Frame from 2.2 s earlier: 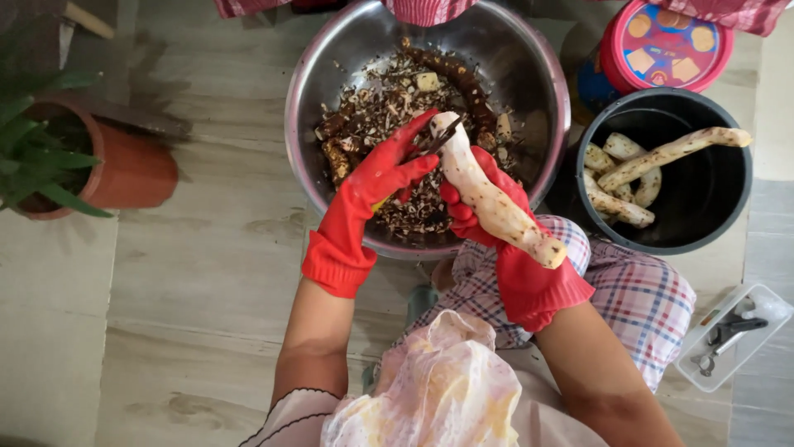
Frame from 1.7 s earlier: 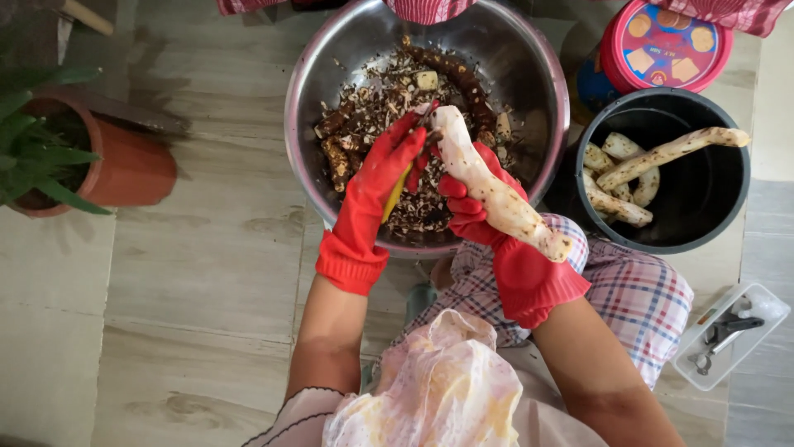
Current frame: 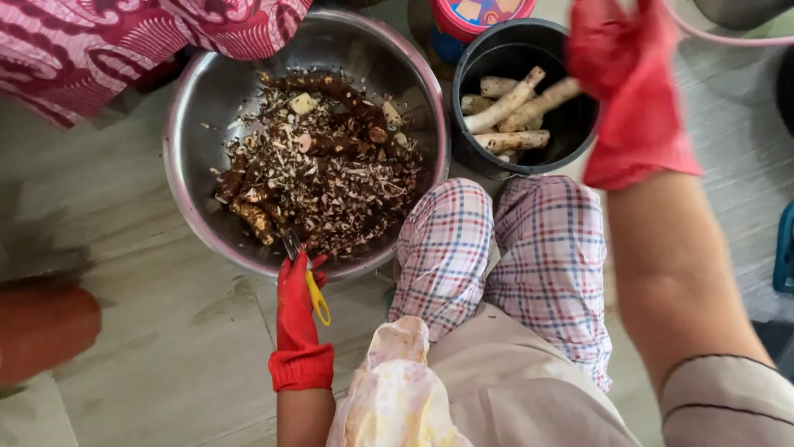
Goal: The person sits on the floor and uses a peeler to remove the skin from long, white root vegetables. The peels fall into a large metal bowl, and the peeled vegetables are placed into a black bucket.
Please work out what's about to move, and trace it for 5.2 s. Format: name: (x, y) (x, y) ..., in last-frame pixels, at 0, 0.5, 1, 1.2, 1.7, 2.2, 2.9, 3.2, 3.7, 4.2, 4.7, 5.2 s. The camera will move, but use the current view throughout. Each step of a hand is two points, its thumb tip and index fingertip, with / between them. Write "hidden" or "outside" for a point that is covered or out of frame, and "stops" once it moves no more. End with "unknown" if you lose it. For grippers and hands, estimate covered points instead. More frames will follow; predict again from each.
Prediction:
yellow-handled metal peeler: (301, 263) (315, 249) (316, 232) (275, 207) (258, 139) (267, 282) (177, 179) (185, 129) (200, 134) (212, 142) (160, 157) (167, 131)
thick brown-skinned root: (335, 145) (335, 145) (335, 145) (335, 145) (335, 145) (335, 145) (305, 110) (296, 129) (288, 142) (293, 139) (291, 122) (291, 128)
left hand: (299, 255)/(302, 251) (321, 246)/(306, 246) (323, 237)/(321, 237) (293, 212)/(298, 219) (284, 166)/(281, 140) (275, 255)/(277, 269) (194, 195)/(194, 174) (197, 172)/(157, 119) (267, 180)/(168, 105) (255, 172)/(186, 118) (137, 189)/(134, 146) (180, 162)/(153, 152)

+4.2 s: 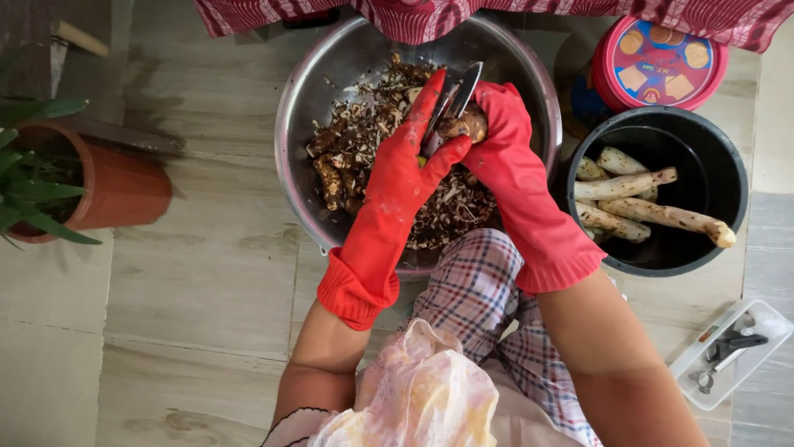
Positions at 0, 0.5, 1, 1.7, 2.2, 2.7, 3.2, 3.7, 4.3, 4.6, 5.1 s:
yellow-handled metal peeler: (449, 109) (393, 103) (403, 82) (420, 44) outside (413, 12) (407, 15) (412, 29) (409, 39) stops
thick brown-skinned root: (462, 128) (469, 112) (468, 118) (478, 95) (461, 101) (471, 116) (468, 112) stops
left hand: (467, 150)/(443, 80) (371, 122)/(372, 84) (404, 114)/(376, 94) (403, 83)/(405, 65) (434, 44)/outside (431, 63)/(420, 28) (426, 56)/(420, 28) (422, 56)/(408, 47) (425, 72)/(399, 46) (425, 71)/(396, 51) (433, 83)/(398, 39)
right hand: (448, 128)/(443, 102) (460, 133)/(449, 103) (479, 79)/(476, 78) (503, 75)/(446, 100) (489, 83)/(455, 68) (495, 99)/(461, 76) (489, 93)/(459, 71) (485, 94)/(455, 72) (481, 95)/(450, 76) (478, 95)/(449, 77) (482, 85)/(448, 73)

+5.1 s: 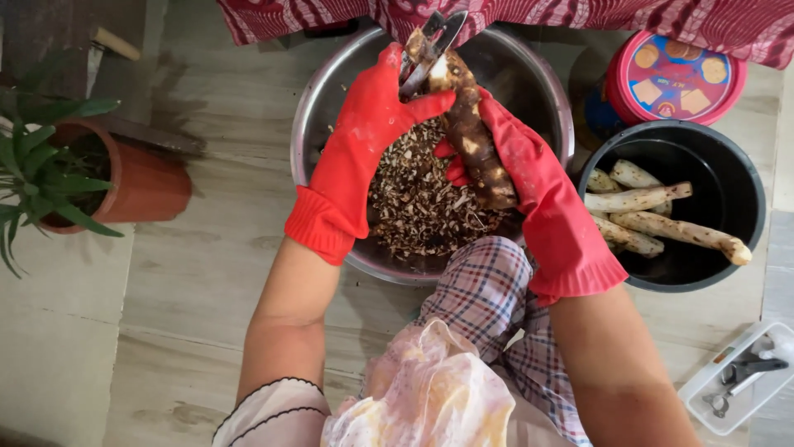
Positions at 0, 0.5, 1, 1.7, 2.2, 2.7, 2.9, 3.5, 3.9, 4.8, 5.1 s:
yellow-handled metal peeler: (428, 57) (436, 77) (440, 95) (448, 93) (455, 102) (459, 101) (463, 105) (446, 81) (455, 87) (467, 94) (473, 98)
thick brown-skinned root: (471, 130) (474, 130) (471, 132) (476, 132) (478, 128) (481, 126) (482, 125) (466, 97) (471, 97) (472, 94) (477, 94)
left hand: (444, 100)/(413, 59) (450, 115)/(435, 85) (447, 113)/(436, 114) (461, 137)/(451, 105) (468, 140)/(449, 109) (469, 133)/(463, 120) (468, 129)/(463, 128) (467, 124)/(448, 94) (471, 123)/(445, 101) (471, 121)/(454, 109) (472, 118)/(449, 123)
right hand: (491, 103)/(459, 91) (474, 111)/(456, 95) (469, 111)/(451, 103) (487, 104)/(465, 97) (492, 96)/(462, 108) (495, 93)/(465, 118) (496, 91)/(466, 130) (503, 112)/(482, 90) (509, 110)/(490, 87) (509, 107)/(494, 87) (513, 109)/(499, 91)

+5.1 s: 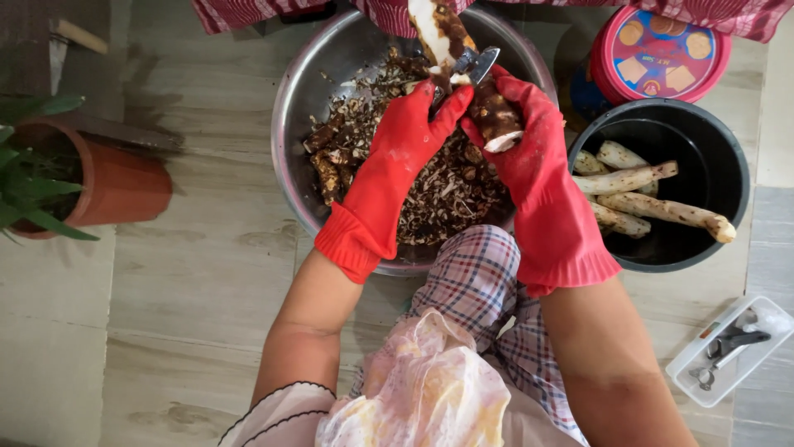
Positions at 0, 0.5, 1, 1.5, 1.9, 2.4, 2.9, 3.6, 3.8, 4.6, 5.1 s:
yellow-handled metal peeler: (464, 76) (463, 82) (463, 96) (469, 91) (479, 107) (481, 104) (479, 99) (450, 60) (435, 25) (442, 45) (450, 64)
left hand: (464, 98)/(439, 104) (482, 121)/(455, 96) (474, 121)/(464, 116) (495, 143)/(473, 105) (498, 140)/(481, 107) (497, 138)/(479, 111) (497, 140)/(469, 114) (452, 92)/(449, 114) (433, 62)/(416, 60) (460, 92)/(425, 48) (453, 90)/(438, 84)
right hand: (506, 87)/(491, 68) (505, 83)/(486, 61) (503, 88)/(488, 64) (502, 86)/(488, 63) (506, 80)/(490, 65) (510, 75)/(492, 53) (507, 76)/(491, 58) (502, 83)/(487, 69) (501, 82)/(477, 68) (500, 84)/(475, 82) (504, 82)/(480, 83)

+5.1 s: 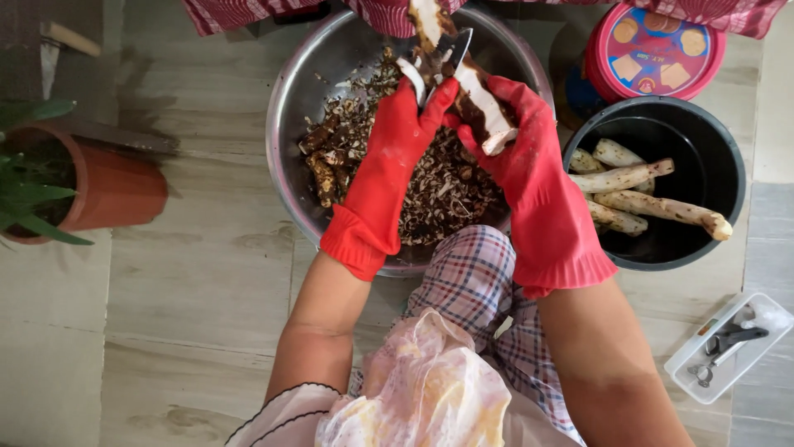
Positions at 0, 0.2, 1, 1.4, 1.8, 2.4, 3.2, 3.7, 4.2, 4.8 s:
yellow-handled metal peeler: (445, 65) (442, 63) (457, 83) (457, 74) (462, 87) (468, 83) (477, 83) (483, 108) (484, 99) (497, 128)
thick brown-skinned root: (463, 77) (463, 78) (468, 72) (471, 72) (472, 73) (476, 74) (477, 71) (476, 67) (482, 66) (485, 64)
left hand: (449, 91)/(434, 85) (456, 98)/(431, 60) (471, 112)/(446, 97) (472, 110)/(441, 79) (470, 111)/(447, 108) (471, 108)/(452, 106) (470, 110)/(455, 114) (498, 142)/(468, 116) (500, 143)/(470, 105) (497, 145)/(489, 127)
right hand: (499, 83)/(476, 84) (499, 88)/(481, 85) (505, 83)/(490, 84) (506, 80)/(487, 77) (509, 78)/(495, 78) (511, 82)/(495, 77) (513, 83)/(498, 76) (516, 81)/(497, 80) (518, 82)/(494, 76) (524, 82)/(509, 74)

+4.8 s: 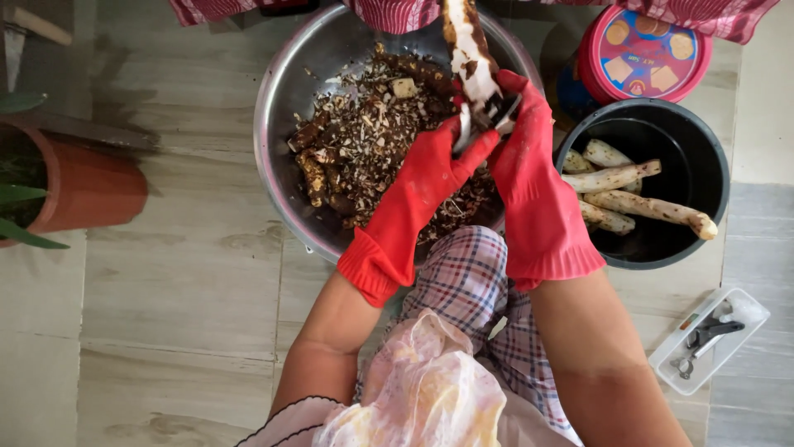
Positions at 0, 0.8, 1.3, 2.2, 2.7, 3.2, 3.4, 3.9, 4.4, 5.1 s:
yellow-handled metal peeler: (488, 127) (424, 83) (387, 76) (394, 105) (404, 102) (479, 67) (492, 85) (445, 138) (429, 165) (401, 144)
thick brown-skinned root: (475, 62) (457, 81) (467, 81) (515, 78) (513, 81) (514, 69) (503, 86) (465, 132) (449, 151) (442, 186)
left hand: (489, 144)/(479, 126) (423, 107)/(417, 108) (398, 96)/(385, 92) (386, 81)/(399, 95) (398, 65)/(425, 72) (477, 67)/(470, 54) (484, 120)/(478, 68) (448, 167)/(439, 124) (416, 165)/(417, 153) (416, 160)/(403, 139)
right hand: (515, 81)/(499, 72) (480, 88)/(466, 77) (498, 73)/(491, 77) (554, 80)/(499, 75) (553, 85)/(497, 80) (519, 114)/(508, 70) (483, 137)/(490, 83) (433, 179)/(461, 116) (420, 184)/(446, 134) (430, 225)/(447, 163)

